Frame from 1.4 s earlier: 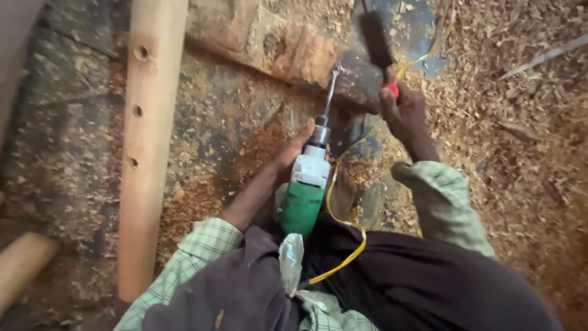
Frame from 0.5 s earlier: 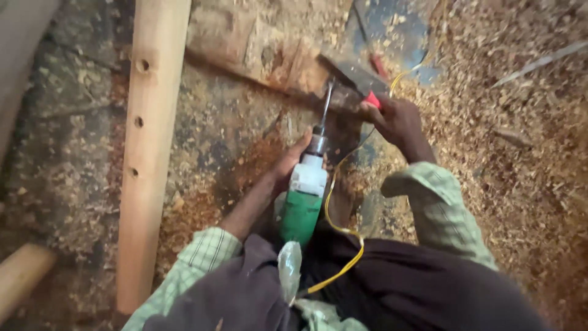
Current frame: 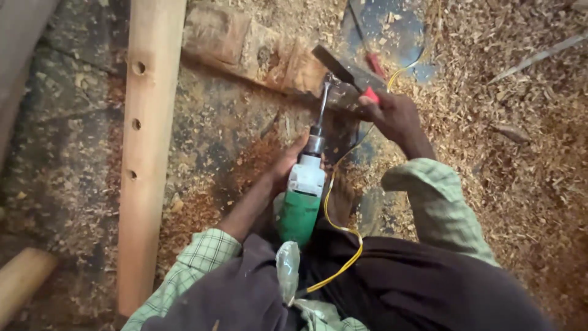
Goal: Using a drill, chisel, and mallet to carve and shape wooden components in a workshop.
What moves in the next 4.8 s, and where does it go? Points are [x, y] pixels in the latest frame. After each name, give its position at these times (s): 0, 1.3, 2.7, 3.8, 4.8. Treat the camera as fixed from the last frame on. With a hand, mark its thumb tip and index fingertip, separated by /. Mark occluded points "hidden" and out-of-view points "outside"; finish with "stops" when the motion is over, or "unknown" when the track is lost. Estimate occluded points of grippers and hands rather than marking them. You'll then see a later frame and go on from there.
green and silver electric drill: [304, 190] [307, 121] [334, 136] [289, 160] [287, 158]
wide chisel with red and dark green handle: [359, 90] [480, 102] [369, 116] [380, 83] [379, 69]
left hand: [303, 130]/[322, 155] [332, 61]/[308, 56] [385, 71]/[344, 53] [308, 160]/[296, 135] [309, 154]/[297, 127]
right hand: [360, 101]/[367, 101] [448, 115]/[443, 125] [363, 133]/[348, 127] [372, 104]/[374, 101] [378, 92]/[379, 82]

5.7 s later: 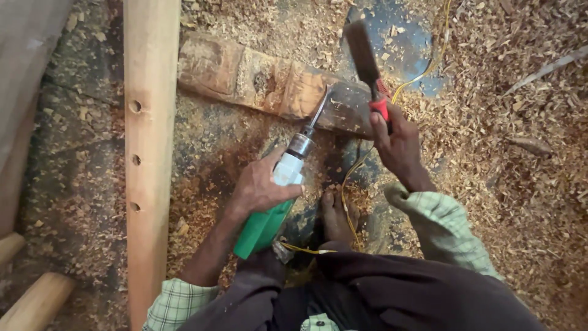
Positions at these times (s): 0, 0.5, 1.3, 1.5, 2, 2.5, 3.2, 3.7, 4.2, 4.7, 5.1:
green and silver electric drill: [279, 190] [279, 189] [279, 190] [279, 188] [279, 187] [280, 187] [280, 186] [281, 187] [283, 192] [279, 197] [268, 207]
wide chisel with red and dark green handle: [375, 94] [371, 95] [365, 97] [367, 91] [352, 93] [343, 94] [351, 91] [338, 96] [392, 94] [441, 126] [438, 133]
left hand: [300, 188]/[291, 157] [299, 187]/[290, 156] [298, 187]/[288, 154] [299, 185]/[288, 154] [300, 185]/[290, 154] [301, 185]/[289, 158] [301, 184]/[290, 160] [301, 185]/[291, 156] [300, 185]/[292, 149] [281, 202]/[292, 153] [252, 212]/[290, 153]
right hand: [373, 116]/[373, 105] [369, 118]/[369, 108] [366, 125]/[373, 99] [362, 121]/[361, 98] [351, 127]/[351, 103] [348, 122]/[347, 94] [355, 119]/[360, 91] [351, 120]/[354, 93] [383, 114]/[394, 84] [426, 139]/[443, 127] [425, 144]/[443, 136]

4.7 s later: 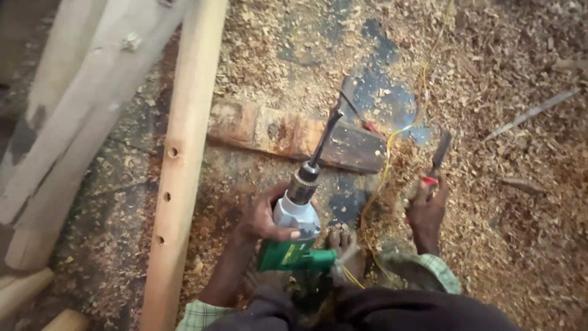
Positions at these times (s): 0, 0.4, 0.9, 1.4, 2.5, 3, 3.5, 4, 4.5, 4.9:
green and silver electric drill: [293, 230] [284, 233] [285, 238] [292, 241] [295, 233] [303, 231] [327, 228] [330, 225] [328, 226] [325, 233]
wide chisel with red and dark green handle: [433, 172] [433, 180] [427, 186] [425, 186] [390, 174] [341, 191] [362, 198] [362, 210] [357, 208] [359, 206]
left hand: [295, 234]/[304, 193] [271, 235]/[303, 187] [269, 231]/[306, 191] [264, 228]/[302, 205] [276, 212]/[311, 191] [292, 213]/[323, 199] [330, 198]/[336, 190] [340, 186]/[333, 186] [347, 191]/[339, 192] [342, 184]/[332, 185]
right hand: [421, 183]/[435, 173] [423, 189]/[438, 183] [416, 195]/[428, 190] [416, 196]/[431, 191] [369, 198]/[377, 196] [337, 235]/[322, 206] [328, 237]/[340, 216] [323, 237]/[342, 220] [321, 235]/[343, 223] [351, 221]/[350, 220]

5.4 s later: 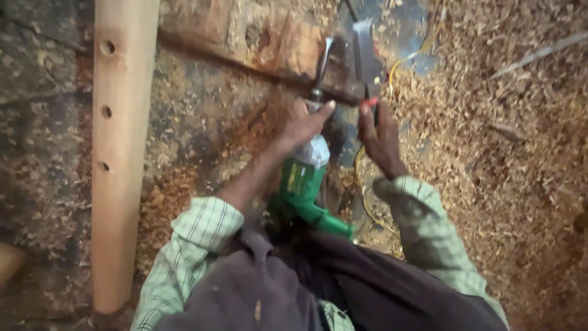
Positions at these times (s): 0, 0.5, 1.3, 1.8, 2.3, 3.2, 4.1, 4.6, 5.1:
green and silver electric drill: [307, 165] [316, 167] [314, 164] [313, 165] [310, 165] [311, 157] [319, 146] [317, 154] [317, 156]
wide chisel with red and dark green handle: [369, 92] [349, 67] [380, 44] [361, 47] [366, 41] [398, 77] [431, 122] [433, 122] [446, 125]
left hand: [332, 106]/[320, 120] [340, 97]/[323, 122] [338, 96]/[323, 119] [336, 97]/[320, 120] [335, 98]/[320, 119] [337, 90]/[321, 112] [328, 105]/[310, 95] [334, 111]/[306, 93] [336, 110]/[308, 91]
right hand: [365, 106]/[365, 110] [366, 79]/[361, 84] [374, 61]/[363, 79] [355, 65]/[349, 79] [364, 58]/[349, 70] [398, 88]/[387, 107] [430, 127]/[415, 139] [430, 125]/[413, 137] [445, 128]/[428, 139]

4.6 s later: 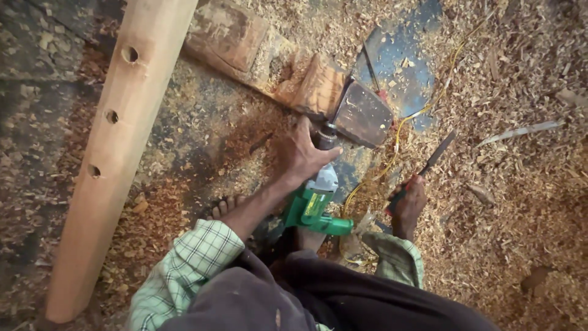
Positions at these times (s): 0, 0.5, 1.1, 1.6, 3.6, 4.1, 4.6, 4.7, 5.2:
green and silver electric drill: [316, 191] [315, 192] [321, 194] [324, 191] [298, 179] [298, 179] [298, 179] [298, 179] hidden
wide chisel with red and dark green handle: [422, 172] [433, 177] [434, 179] [435, 187] [480, 218] [480, 218] hidden hidden hidden
left hand: [337, 150]/[313, 128] [339, 150]/[314, 125] [340, 155]/[322, 153] [337, 154]/[328, 157] unknown
right hand: [421, 178]/[404, 185] [434, 182]/[416, 189] [431, 181]/[418, 187] [432, 185]/[435, 193] outside outside unknown

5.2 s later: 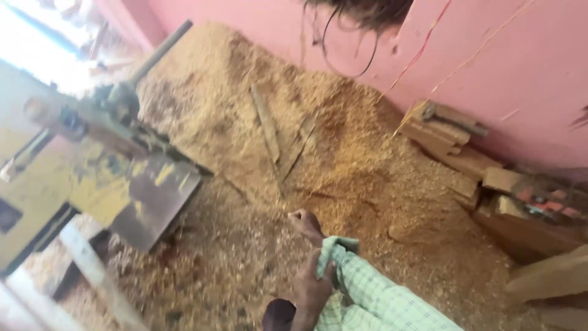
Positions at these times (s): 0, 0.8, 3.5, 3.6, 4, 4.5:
left hand: [332, 264]/[319, 252] [339, 238]/[345, 219] [293, 238]/[295, 241] [292, 241]/[292, 244] [308, 264]/[307, 266] [383, 304]/[385, 299]
right hand: [290, 213]/[299, 218] [274, 187]/[282, 190] unknown

